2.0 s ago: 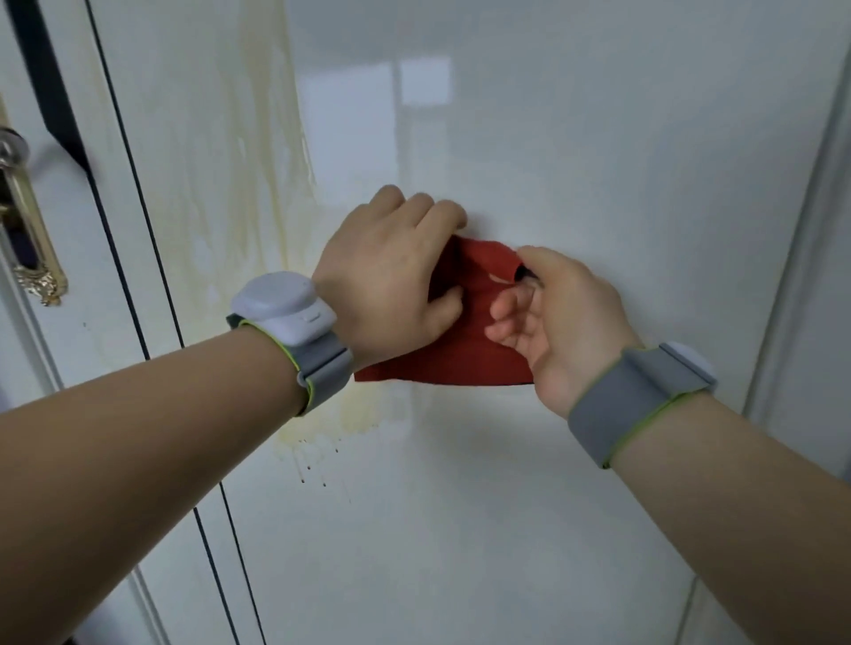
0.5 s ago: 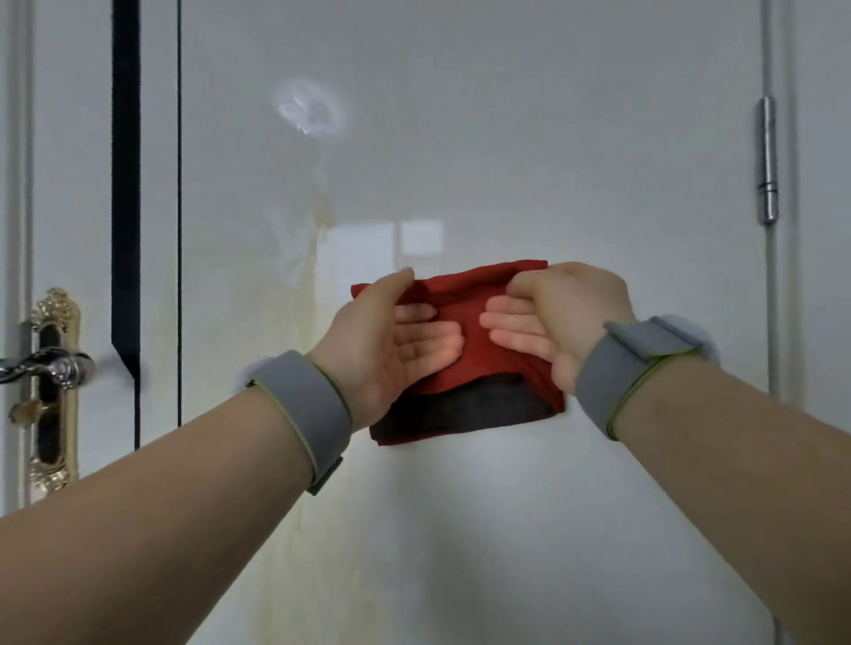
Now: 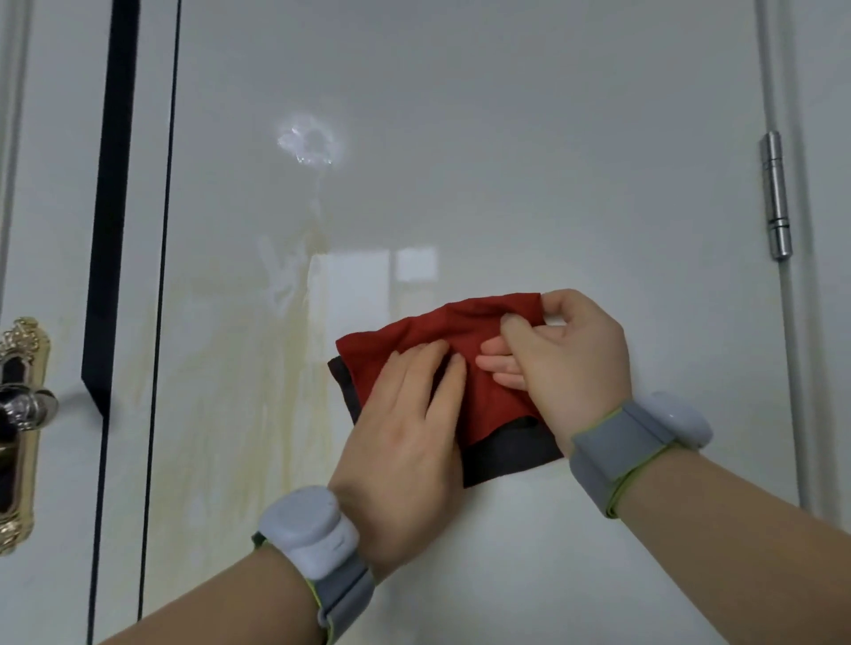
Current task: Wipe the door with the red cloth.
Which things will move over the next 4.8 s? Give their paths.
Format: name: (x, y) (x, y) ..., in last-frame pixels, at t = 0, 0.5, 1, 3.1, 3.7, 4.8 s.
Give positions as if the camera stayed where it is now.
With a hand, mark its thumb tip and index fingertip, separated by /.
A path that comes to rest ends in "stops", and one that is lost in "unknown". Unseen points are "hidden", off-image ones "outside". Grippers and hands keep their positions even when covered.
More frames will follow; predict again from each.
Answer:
red cloth: (459, 379) (454, 236) (434, 137) outside outside outside
left hand: (439, 420)/(450, 364) (456, 290)/(445, 214) (440, 185)/(434, 109) outside outside outside
right hand: (509, 320)/(515, 309) (507, 166)/(502, 162) (495, 59)/(495, 59) outside outside outside

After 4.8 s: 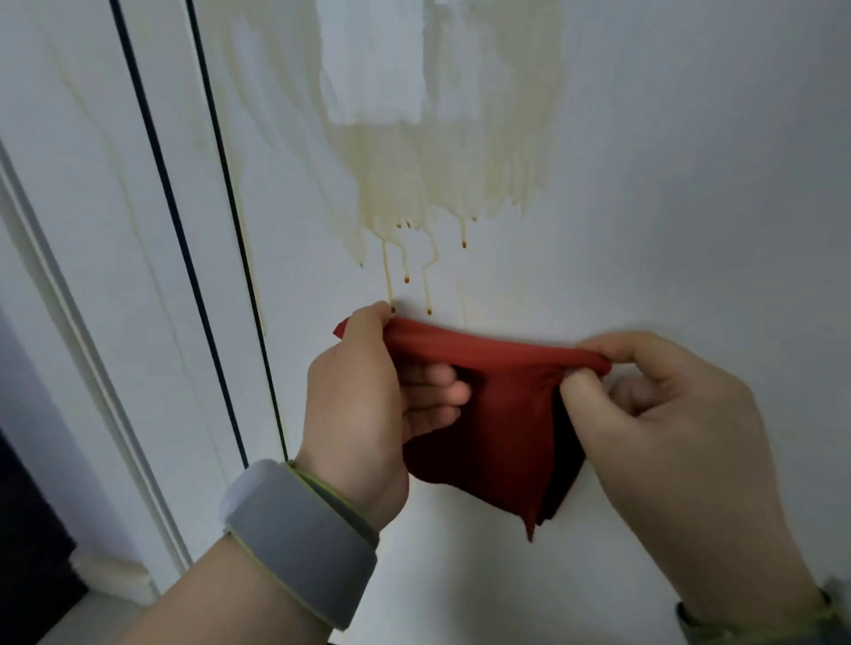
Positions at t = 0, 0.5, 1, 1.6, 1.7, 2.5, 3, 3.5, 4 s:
red cloth: (485, 412) (493, 315) (466, 360) (458, 337) (456, 338) (452, 332) (456, 337) (461, 293) (482, 108)
left hand: (389, 304)/(428, 335) (408, 239)/(445, 248) (383, 288)/(415, 337) (373, 254)/(407, 304) (375, 262)/(409, 309) (368, 232)/(406, 285) (425, 315)/(408, 275) (455, 308)/(419, 227) (474, 147)/(448, 22)
right hand: (571, 379)/(560, 378) (553, 332)/(617, 268) (510, 360)/(514, 319) (512, 354)/(517, 298) (511, 351)/(515, 303) (501, 375)/(509, 292) (521, 356)/(507, 295) (517, 222)/(493, 235) outside/(570, 50)

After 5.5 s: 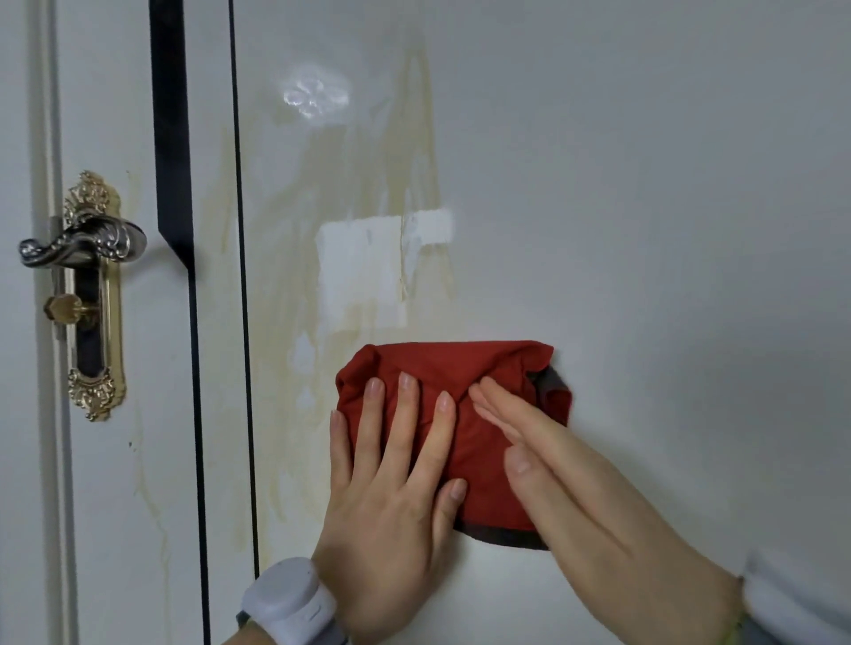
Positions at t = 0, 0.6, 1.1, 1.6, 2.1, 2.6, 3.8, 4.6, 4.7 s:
red cloth: (455, 436) (450, 246) (446, 251) (423, 30) (414, 80) (405, 130) (393, 127) (303, 182) (289, 216)
left hand: (424, 398)/(387, 376) (453, 286)/(424, 201) (445, 287)/(412, 212) (416, 66)/outside (411, 123)/(384, 49) (403, 166)/(377, 85) (384, 167)/(365, 80) (300, 226)/(269, 164) (288, 259)/(258, 198)
right hand: (482, 462)/(453, 399) (491, 277)/(490, 203) (482, 266)/(474, 203) (449, 37)/outside (448, 99)/(436, 34) (441, 158)/(437, 98) (420, 151)/(415, 78) (328, 213)/(324, 139) (320, 246)/(319, 180)

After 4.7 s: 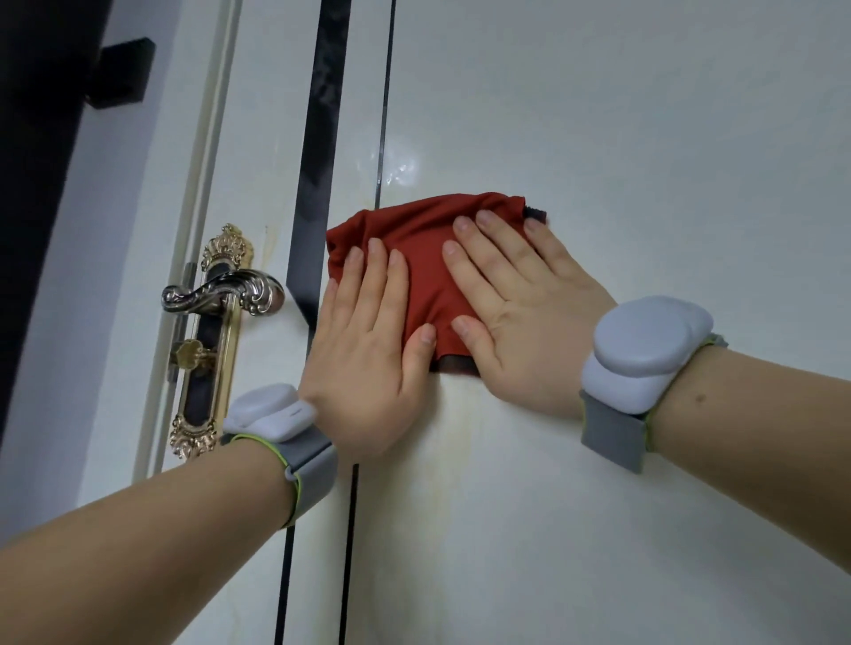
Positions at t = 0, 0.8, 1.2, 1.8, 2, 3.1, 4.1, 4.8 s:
red cloth: (428, 279) (363, 348) (367, 550) outside (281, 530) outside outside outside
left hand: (423, 324)/(394, 258) (358, 404)/(329, 328) (361, 608)/(329, 511) outside/(300, 589) (269, 570)/(246, 483) outside outside outside
right hand: (462, 315)/(460, 246) (399, 390)/(395, 314) (410, 607)/(404, 509) outside/(365, 613) (304, 603)/(310, 503) outside outside outside

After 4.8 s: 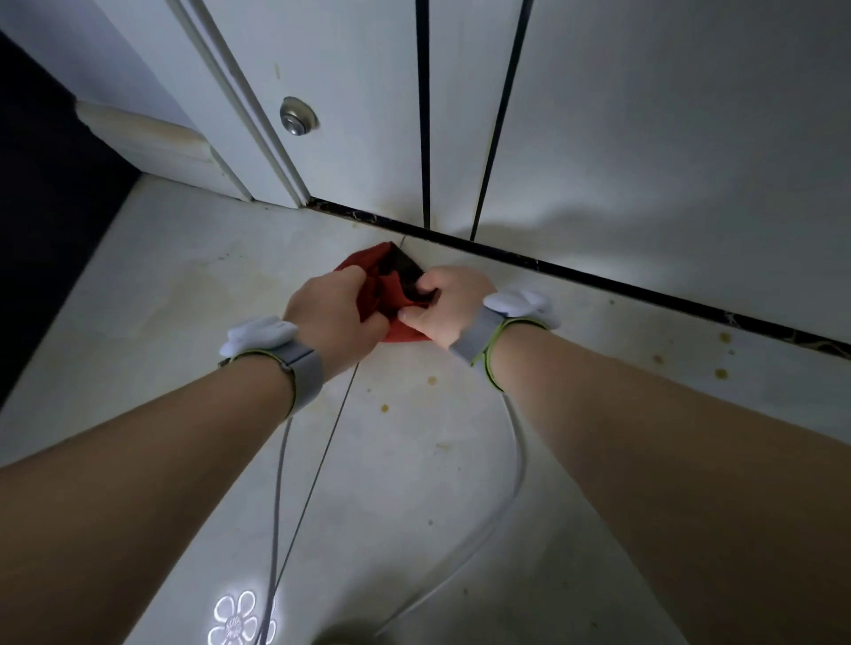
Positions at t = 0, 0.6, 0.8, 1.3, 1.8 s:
red cloth: (391, 291) (465, 411) (545, 368) (696, 409) (660, 501)
left hand: (379, 308)/(365, 302) (458, 428)/(441, 434) (538, 370)/(516, 359) (687, 418)/(664, 398) (649, 526)/(632, 519)
right hand: (400, 307)/(413, 291) (478, 422)/(492, 417) (560, 374)/(570, 376) (713, 424)/(713, 433) (683, 521)/(670, 513)

